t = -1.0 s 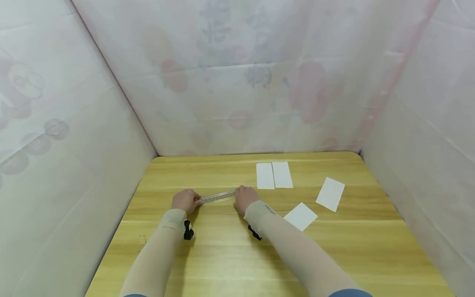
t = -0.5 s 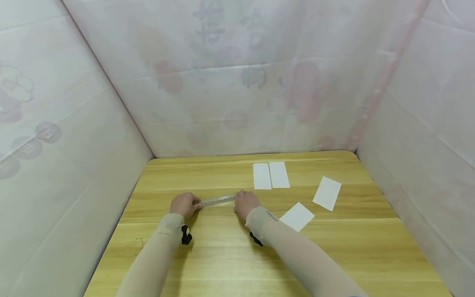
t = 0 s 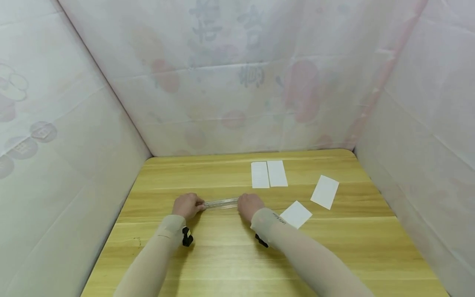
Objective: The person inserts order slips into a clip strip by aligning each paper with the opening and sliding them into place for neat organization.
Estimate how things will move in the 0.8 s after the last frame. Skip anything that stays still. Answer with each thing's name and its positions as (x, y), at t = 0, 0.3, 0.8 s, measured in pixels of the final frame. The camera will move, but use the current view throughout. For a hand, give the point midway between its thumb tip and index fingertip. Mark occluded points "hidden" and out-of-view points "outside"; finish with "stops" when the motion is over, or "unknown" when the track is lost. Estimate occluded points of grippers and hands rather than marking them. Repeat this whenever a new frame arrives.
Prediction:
clear plastic clip strip: (221, 203) (225, 206) (231, 206)
left hand: (211, 207) (218, 208) (225, 208)
right hand: (250, 210) (260, 207) (269, 205)

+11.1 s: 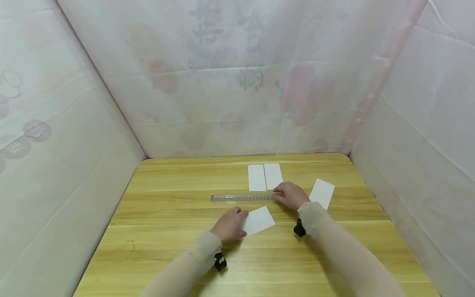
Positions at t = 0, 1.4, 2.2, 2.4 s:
white paper order slip: (255, 222) (224, 214) (217, 215) (216, 216)
left hand: (254, 225) (223, 217) (220, 215) (219, 215)

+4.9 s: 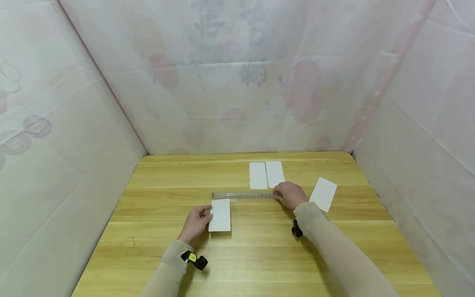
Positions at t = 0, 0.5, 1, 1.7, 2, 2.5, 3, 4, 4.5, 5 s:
right hand: (281, 198) (281, 198) (281, 198) (281, 199) (281, 198) (281, 198) (281, 198) (281, 198) (281, 198) (290, 192)

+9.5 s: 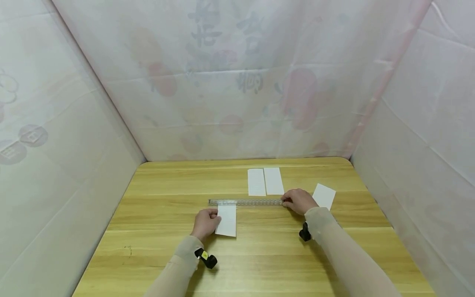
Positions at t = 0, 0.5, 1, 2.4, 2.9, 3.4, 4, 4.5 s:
white paper order slip: (226, 219) (227, 218) (230, 217) (234, 217) (235, 217) (236, 216) (238, 217) (240, 215)
left hand: (226, 216) (227, 216) (230, 215) (234, 215) (233, 214) (233, 214) (236, 214) (238, 213)

